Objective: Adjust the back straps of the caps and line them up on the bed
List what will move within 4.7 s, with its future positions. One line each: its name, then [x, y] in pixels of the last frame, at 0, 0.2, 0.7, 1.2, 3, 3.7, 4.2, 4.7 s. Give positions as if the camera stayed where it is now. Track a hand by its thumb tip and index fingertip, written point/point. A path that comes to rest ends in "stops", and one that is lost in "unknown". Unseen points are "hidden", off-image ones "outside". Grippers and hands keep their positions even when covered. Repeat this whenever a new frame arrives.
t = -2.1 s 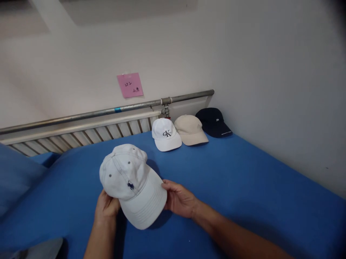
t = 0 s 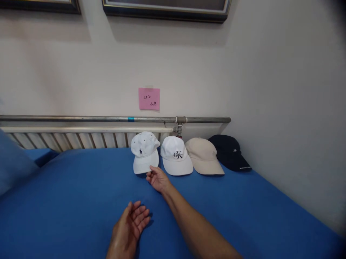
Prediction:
gray denim cap with lettering: outside outside outside outside [167, 250] [168, 255] [164, 244] [163, 245]
left hand: [135, 203]/[140, 203] [135, 203]/[140, 202] [134, 203]/[140, 203] [118, 217]/[124, 218] [138, 210]/[135, 190] outside [157, 219]/[152, 218] [156, 242]/[154, 238]
right hand: [149, 166]/[152, 167] [150, 167]/[153, 169] [155, 179]/[156, 178] [151, 229]/[153, 218] [187, 240]/[188, 230] [188, 238]/[181, 234] outside [175, 237]/[172, 243]

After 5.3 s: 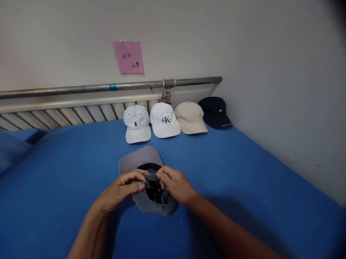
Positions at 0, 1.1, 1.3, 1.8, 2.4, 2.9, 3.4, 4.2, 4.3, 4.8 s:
left hand: [144, 184]/[145, 183] [148, 180]/[149, 181] [146, 181]/[145, 181] [144, 181]/[140, 180] [145, 181]/[145, 181] [145, 183]/[144, 179] [148, 186]/[148, 184] [146, 185]/[145, 185] [146, 183]/[144, 188] [149, 183]/[145, 192]
right hand: [157, 173]/[160, 182] [156, 179]/[155, 177] [157, 174]/[157, 172] [165, 162]/[165, 163] [156, 178]/[157, 177] [153, 181]/[156, 181] [154, 190]/[156, 187] [156, 186]/[155, 180] [159, 190]/[155, 182] [150, 198]/[150, 187]

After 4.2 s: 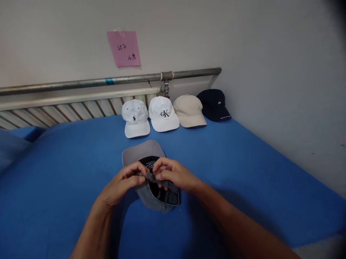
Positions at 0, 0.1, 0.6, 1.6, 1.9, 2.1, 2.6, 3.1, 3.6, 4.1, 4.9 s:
left hand: [146, 176]/[145, 176] [146, 174]/[145, 178] [149, 174]/[145, 182] [136, 178]/[133, 186] [141, 177]/[139, 184] [141, 176]/[140, 184] [149, 185]/[153, 183] [148, 181]/[149, 179] [150, 181]/[149, 179] [153, 184]/[152, 182] [150, 183]/[150, 183]
right hand: [156, 177]/[155, 171] [159, 180]/[155, 173] [150, 187]/[150, 177] [155, 186]/[151, 182] [149, 186]/[144, 177] [149, 185]/[144, 176] [154, 174]/[153, 168] [152, 174]/[151, 172] [157, 177]/[155, 177] [158, 180]/[156, 184] [151, 182]/[153, 181]

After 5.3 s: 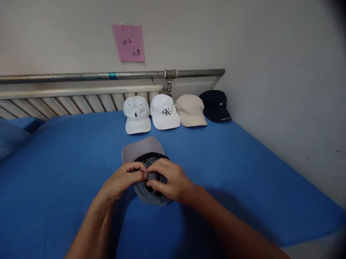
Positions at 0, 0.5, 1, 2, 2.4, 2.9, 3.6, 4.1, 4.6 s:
left hand: [147, 175]/[146, 177] [147, 174]/[146, 176] [146, 170]/[147, 171] [144, 172]/[140, 174] [146, 175]/[145, 175] [144, 178]/[146, 175] [149, 176]/[147, 183] [144, 178]/[146, 181] [136, 184]/[134, 186]
right hand: [148, 183]/[146, 175] [149, 179]/[146, 175] [151, 175]/[148, 171] [154, 177]/[150, 175] [157, 175]/[149, 166] [158, 177]/[152, 173] [161, 173]/[157, 170] [164, 171]/[164, 166] [169, 163]/[172, 159]

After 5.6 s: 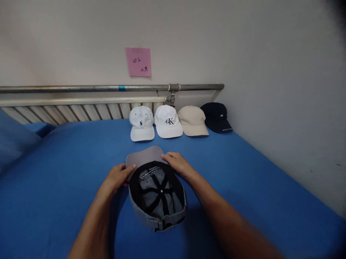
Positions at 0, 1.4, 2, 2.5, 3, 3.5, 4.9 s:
gray denim cap with lettering: [156, 189] [159, 190] [158, 188] [159, 185] [157, 182] [157, 180] [155, 182]
left hand: [139, 164]/[133, 171] [146, 166]/[149, 160] [155, 253]/[159, 229] [151, 211]/[150, 207] [153, 204]/[153, 199] [151, 186]/[150, 185] [145, 181]/[143, 181]
right hand: [161, 155]/[166, 163] [165, 164]/[164, 161] [166, 162]/[166, 161] [168, 169]/[165, 168] [167, 193]/[166, 195] [169, 174]/[168, 176] [199, 237]/[185, 232]

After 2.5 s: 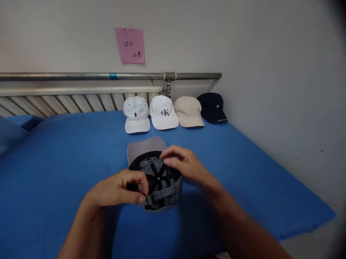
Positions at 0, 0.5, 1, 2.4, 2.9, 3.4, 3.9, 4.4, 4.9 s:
left hand: [146, 199]/[145, 195] [149, 192]/[149, 188] [146, 176]/[146, 175] [140, 171]/[138, 171] stops
right hand: [164, 159]/[160, 158] [162, 182]/[161, 183] [165, 164]/[163, 165] [193, 219]/[180, 216] [194, 214]/[186, 216] [206, 247]/[187, 238] [208, 246]/outside [208, 242]/[193, 244] [209, 245]/[203, 255]

